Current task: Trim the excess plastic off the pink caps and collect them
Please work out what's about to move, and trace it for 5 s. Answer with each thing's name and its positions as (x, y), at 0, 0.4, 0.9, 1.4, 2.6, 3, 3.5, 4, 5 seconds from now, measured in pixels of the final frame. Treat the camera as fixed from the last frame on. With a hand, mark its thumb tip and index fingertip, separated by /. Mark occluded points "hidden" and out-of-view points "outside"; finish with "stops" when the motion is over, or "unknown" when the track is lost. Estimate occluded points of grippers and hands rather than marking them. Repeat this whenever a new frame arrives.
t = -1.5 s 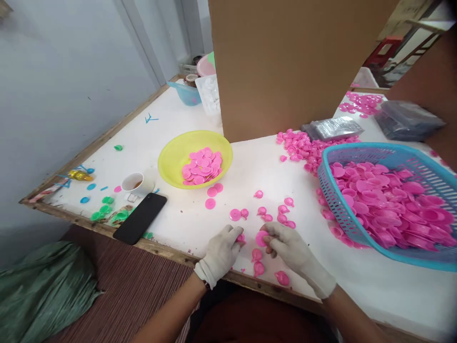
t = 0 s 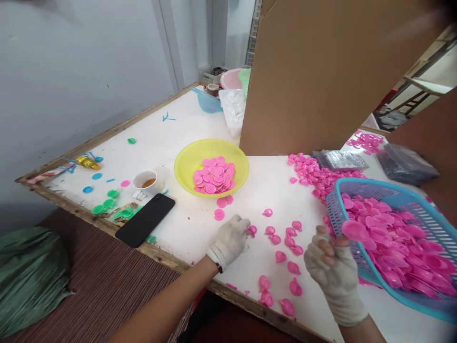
pink plastic cap: (241, 230) (241, 230) (241, 230) (241, 230) (233, 244) (273, 224) hidden hidden hidden
pink plastic cap: (219, 214) (219, 214) (219, 214) (219, 214) (219, 214) (219, 214) (219, 214) (238, 214) (232, 239)
pink plastic piece with spout: (251, 231) (241, 232) (227, 234) (223, 243) (233, 250) hidden hidden hidden hidden
left hand: (246, 232)/(250, 230) (238, 219)/(239, 219) (231, 234)/(234, 230) (221, 243)/(224, 244) (238, 240)/(230, 239) (239, 233)/(241, 229) (240, 244)/(247, 231) (220, 238)/(222, 236) (230, 241)/(228, 237)
right hand: (334, 235)/(313, 236) (252, 237)/(246, 235) (302, 219)/(300, 211) (346, 218)/(338, 206) (230, 243)/(232, 239) (278, 226)/(277, 227) (246, 214)/(241, 214) (243, 218)/(234, 210) (230, 236)/(228, 236)

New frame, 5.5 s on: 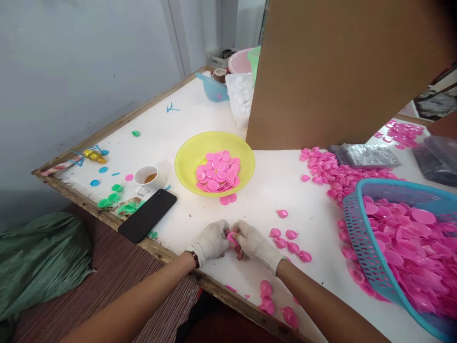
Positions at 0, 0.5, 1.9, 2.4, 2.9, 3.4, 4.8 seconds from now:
pink plastic cap: hidden hidden (233, 230) (393, 224) hidden hidden hidden
pink plastic cap: hidden hidden (222, 201) (222, 201) (221, 202) (239, 227) hidden
left hand: (235, 245)/(229, 239) (273, 249)/(283, 242) (234, 231)/(232, 226) (271, 229)/(279, 221) (238, 250)/(245, 236) (219, 232)/(223, 232) unknown
right hand: (233, 238)/(233, 238) (408, 245)/(397, 241) (232, 230)/(231, 226) (370, 232)/(365, 223) (227, 205)/(226, 202) (242, 226)/(241, 222) (355, 245)/(339, 238)

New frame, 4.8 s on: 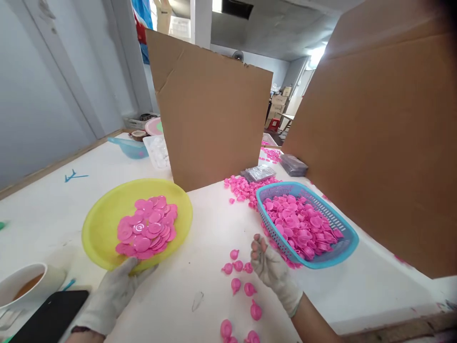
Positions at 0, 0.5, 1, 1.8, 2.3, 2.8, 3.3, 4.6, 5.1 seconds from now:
pink plastic cap: hidden hidden (211, 280) (211, 281) (212, 283) (195, 302) (210, 297) (212, 299) hidden
right hand: (262, 239)/(256, 240) (190, 270)/(192, 246) (229, 256)/(226, 240) (218, 276)/(212, 279) (220, 281)/(216, 284) (212, 300)/(201, 299) (215, 304)/(217, 306) (217, 298)/(217, 292) (222, 267)/(216, 266)

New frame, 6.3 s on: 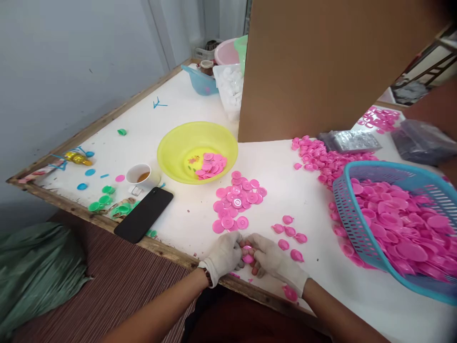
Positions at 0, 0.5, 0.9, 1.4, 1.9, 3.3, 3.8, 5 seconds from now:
pink plastic cap: (243, 222) (243, 222) (244, 222) (247, 256) (246, 255) hidden hidden hidden
pink plastic cap: hidden hidden hidden hidden hidden (244, 251) (247, 251) (267, 235)
left hand: (248, 249)/(244, 249) (276, 246)/(285, 233) (240, 255)/(246, 253) (247, 254)/(242, 256) (246, 255)/(244, 250) (240, 248)/(240, 249) (244, 249)/(242, 248) (257, 236)/(262, 240)
right hand: (248, 251)/(243, 250) (341, 233)/(334, 224) (251, 226)/(243, 227) (249, 260)/(243, 259) (242, 256)/(240, 254) (250, 246)/(251, 254) (249, 250)/(245, 248) (275, 242)/(268, 242)

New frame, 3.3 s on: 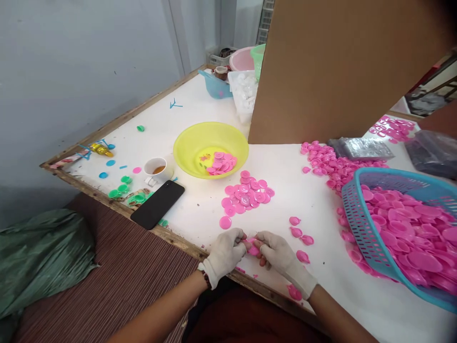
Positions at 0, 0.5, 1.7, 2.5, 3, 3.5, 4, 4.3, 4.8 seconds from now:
pink plastic cap: (251, 246) (253, 247) (273, 232) (296, 218) (297, 216) hidden hidden hidden hidden
pink plastic cap: hidden hidden hidden hidden hidden hidden (280, 192) (275, 220) (274, 220)
left hand: (247, 243)/(246, 244) (250, 245)/(248, 244) (264, 232)/(268, 237) (293, 219)/(292, 216) (295, 224)/(292, 216) (294, 237)/(295, 235) (270, 216)/(271, 214) (275, 216)/(272, 216) (278, 220)/(272, 217)
right hand: (257, 242)/(257, 249) (255, 246)/(251, 244) (281, 240)/(274, 239) (295, 217)/(295, 217) (296, 218)/(298, 218) (355, 197)/(346, 192) (287, 198)/(279, 198) (279, 220)/(278, 222) (272, 220)/(274, 217)

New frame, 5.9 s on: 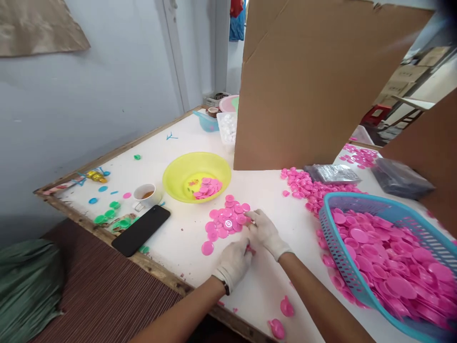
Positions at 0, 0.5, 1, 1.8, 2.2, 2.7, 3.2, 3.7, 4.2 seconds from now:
pink plastic cap: hidden (252, 246) (250, 246) (250, 247) (260, 237) hidden hidden hidden hidden
left hand: (252, 252)/(253, 253) (249, 241)/(249, 248) (251, 244)/(248, 247) (254, 250)/(250, 245) (255, 250)/(251, 245) (266, 267)/(266, 265) (252, 244)/(253, 249) (255, 248)/(251, 246) (258, 253)/(251, 247)
right hand: (250, 224)/(244, 220) (255, 242)/(256, 249) (250, 242)/(251, 247) (250, 243)/(253, 245) (269, 238)/(270, 239) (271, 235)/(266, 230) (263, 242)/(261, 245) (253, 247)/(252, 248) (251, 249)/(251, 246)

